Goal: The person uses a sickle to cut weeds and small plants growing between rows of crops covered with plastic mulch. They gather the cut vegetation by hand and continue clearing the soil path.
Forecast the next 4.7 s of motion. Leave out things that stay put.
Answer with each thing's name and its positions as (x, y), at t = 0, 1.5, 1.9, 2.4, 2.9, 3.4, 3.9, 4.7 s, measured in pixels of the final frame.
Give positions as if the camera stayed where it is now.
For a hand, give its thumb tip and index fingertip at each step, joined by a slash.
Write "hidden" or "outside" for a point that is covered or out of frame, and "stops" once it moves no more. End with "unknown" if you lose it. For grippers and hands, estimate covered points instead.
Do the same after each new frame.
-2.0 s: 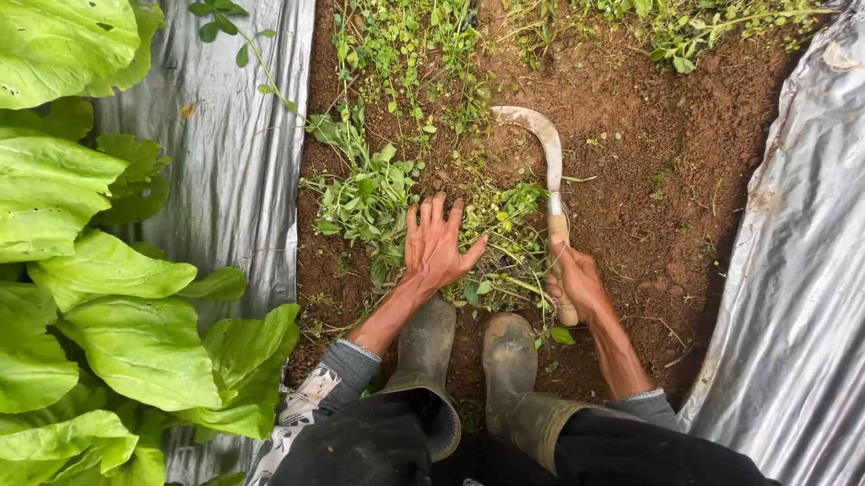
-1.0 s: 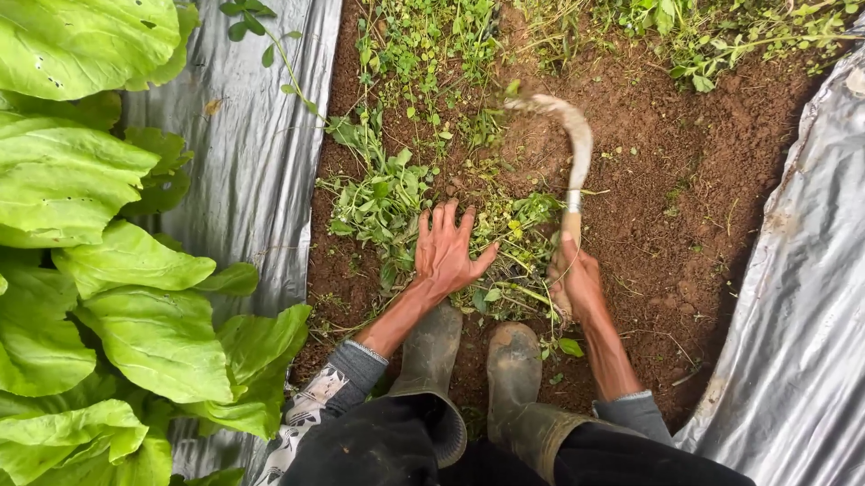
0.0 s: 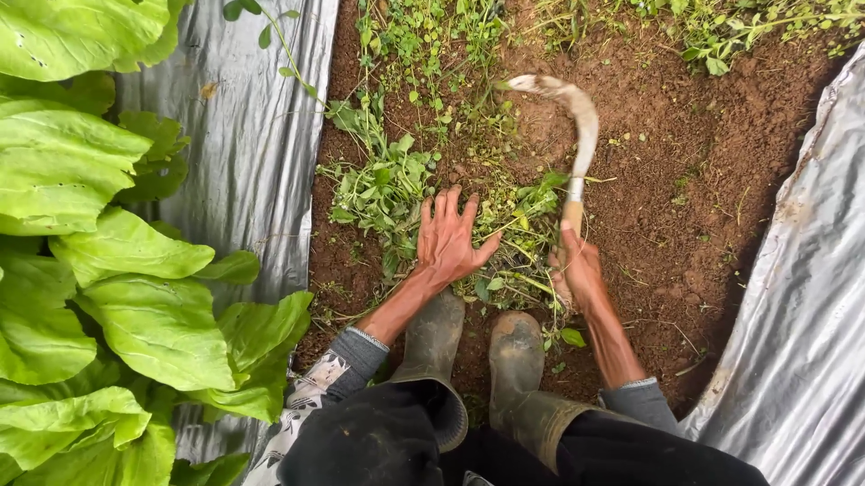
sickle with wooden handle: (576, 189) (558, 161) (531, 171) (533, 161) (541, 201) (574, 198) (572, 196) (560, 227)
left hand: (500, 236)/(473, 200) (497, 229)/(474, 199) (496, 228)/(473, 199) (495, 228)/(473, 197) (495, 229)/(471, 196) (495, 229)/(473, 196) (495, 232)/(471, 197) (472, 299)/(506, 210)
right hand: (567, 223)/(552, 249) (549, 199)/(541, 225) (536, 211)/(536, 236) (535, 198)/(532, 226) (551, 240)/(554, 266) (573, 235)/(569, 263) (566, 233)/(560, 262) (562, 272)/(559, 290)

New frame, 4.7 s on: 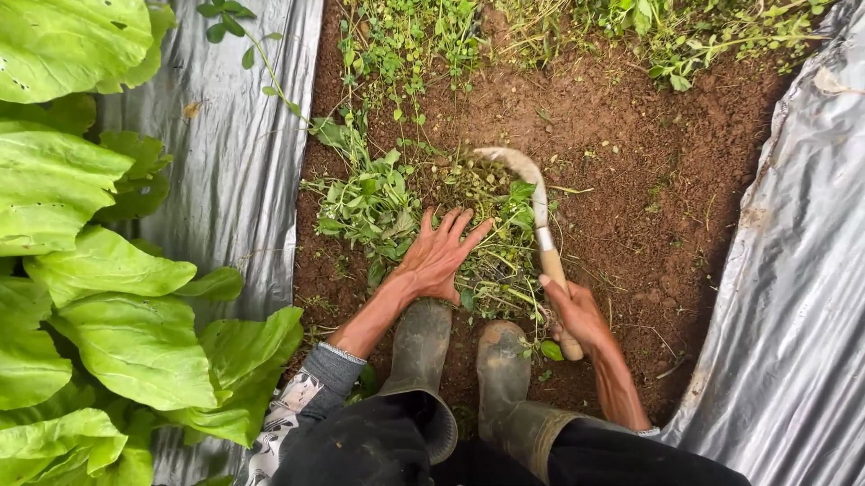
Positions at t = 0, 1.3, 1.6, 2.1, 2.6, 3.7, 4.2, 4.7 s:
sickle with wooden handle: (545, 239) (564, 237) (564, 243) (589, 249) (706, 180) (698, 202) (677, 233) (726, 207)
pile of cut green weeds: (430, 223) (431, 196) (430, 195) (434, 196) (439, 191) (433, 196) stops
left hand: (460, 311)/(492, 223) (480, 238)/(495, 161) (481, 241)/(492, 167) (481, 229)/(498, 167) (498, 219)/(518, 157) (551, 212)/(578, 153) (548, 219)/(579, 156) (551, 216)/(587, 158)
right hand: (547, 283)/(545, 301) (567, 289)/(564, 296) (564, 296)/(560, 300) (587, 299)/(587, 305) (661, 214)/(664, 219) (648, 201)/(639, 210) (632, 238)/(624, 244) (678, 204)/(674, 207)

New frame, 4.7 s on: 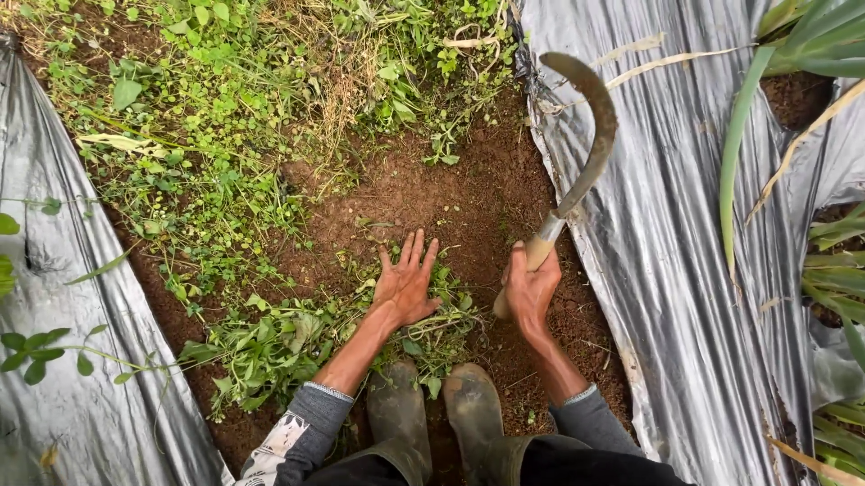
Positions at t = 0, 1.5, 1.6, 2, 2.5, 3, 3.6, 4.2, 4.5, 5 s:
sickle with wooden handle: (553, 227) (518, 207) (542, 221) (536, 225) (536, 216) (500, 230) (509, 239) (494, 204) (529, 182) (498, 190)
right hand: (520, 244)/(520, 245) (491, 242)/(491, 242) (508, 243)/(510, 241) (503, 241)/(506, 238) (498, 232)/(500, 232) (480, 260)/(483, 259) (486, 263)/(490, 258) (474, 240)/(476, 240) (497, 205)/(500, 202) (481, 228)/(483, 228)

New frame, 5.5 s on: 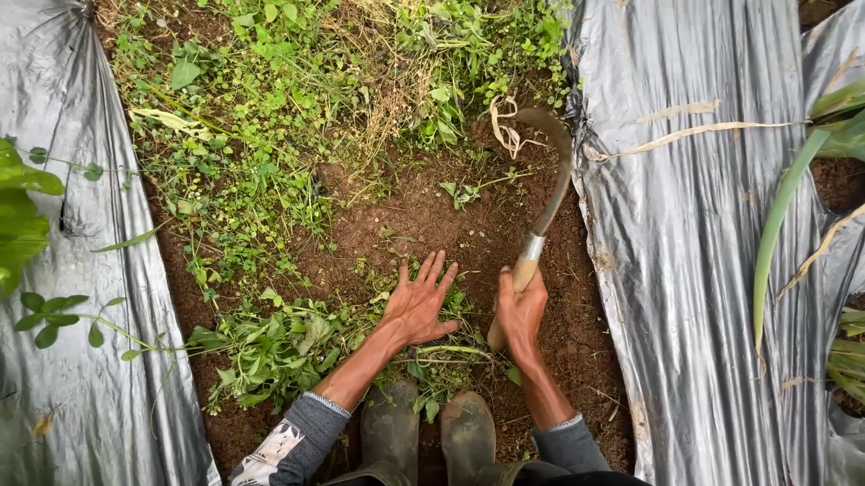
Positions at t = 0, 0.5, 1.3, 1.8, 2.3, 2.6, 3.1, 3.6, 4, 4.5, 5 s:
sickle with wooden handle: (534, 246) (553, 221) (540, 203) (548, 242) (514, 276) (549, 232) (513, 225) (508, 257) (508, 262) (518, 282) (533, 260)
right hand: (507, 274)/(511, 270) (522, 239)/(526, 239) (514, 226)/(517, 224) (514, 259)/(516, 257) (493, 308)/(496, 306) (513, 253)/(517, 248) (492, 262)/(496, 260) (487, 290)/(487, 289) (487, 297)/(490, 295) (496, 309)/(500, 306) (511, 280)/(514, 277)

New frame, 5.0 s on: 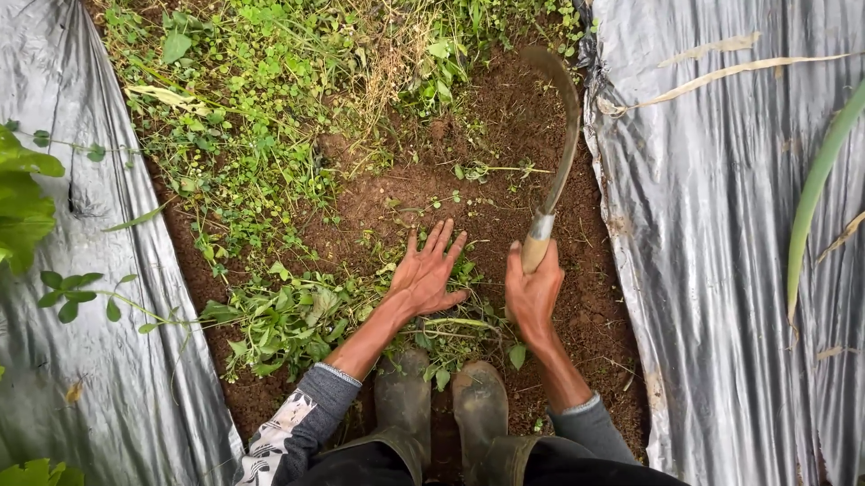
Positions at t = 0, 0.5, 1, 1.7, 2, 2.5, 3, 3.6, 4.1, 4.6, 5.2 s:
sickle with wooden handle: (542, 225) (527, 205) (511, 260) (547, 245) (548, 246) (550, 290) (571, 279) (570, 293) (567, 279) (539, 286) (536, 233)
right hand: (518, 248)/(522, 245) (501, 242)/(503, 242) (491, 293)/(493, 296) (521, 284)/(524, 283) (528, 277)/(533, 274) (536, 327)/(543, 323) (551, 311)/(558, 304) (546, 330)/(548, 330) (547, 314)/(554, 310) (519, 322)/(526, 313) (507, 271)/(520, 269)

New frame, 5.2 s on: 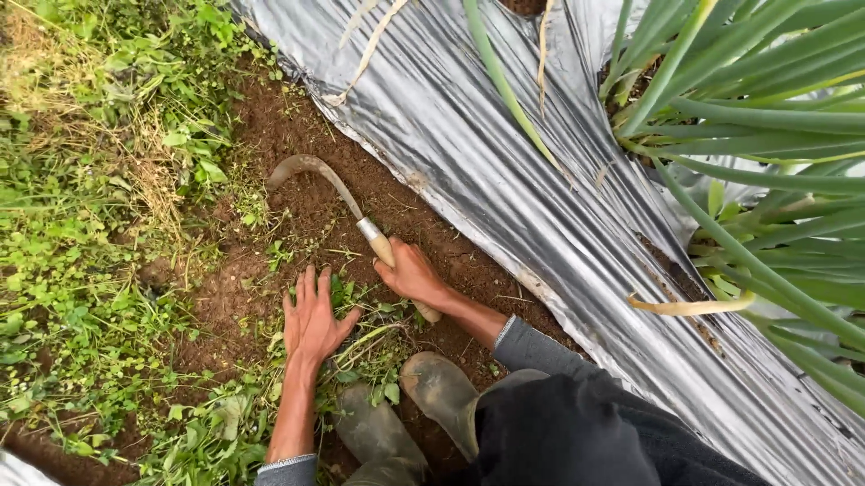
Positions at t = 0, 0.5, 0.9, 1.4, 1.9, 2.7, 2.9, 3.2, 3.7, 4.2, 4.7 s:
sickle with wooden handle: (368, 229) (368, 229) (357, 244) (336, 205) (328, 235) (325, 218) stops
tan dried onion leaf: (543, 47) (543, 47) (543, 47) (543, 47) (543, 47) outside outside (564, 14) (502, 53) (474, 80) (466, 74)
pale dried onion leaf: (374, 40) (374, 40) (374, 40) (374, 40) (374, 40) (374, 40) (374, 40) (374, 40) (374, 40) (348, 54) (463, 56)
left hand: (359, 312)/(327, 273) (360, 311)/(327, 270) (347, 300)/(311, 264) (345, 294)/(300, 256) (332, 293)/(285, 255) (434, 117)/(440, 101) (458, 71)/(485, 44) (472, 36)/outside (436, 48)/outside outside/(432, 22) (439, 66)/(432, 85)
right hand: (375, 274)/(387, 263) (365, 266)/(376, 264) (361, 272)/(367, 267) (350, 254)/(354, 248) (348, 279)/(352, 273) outside outside outside (497, 27)/(494, 12) (480, 33)/(479, 31) (476, 18)/(474, 18)

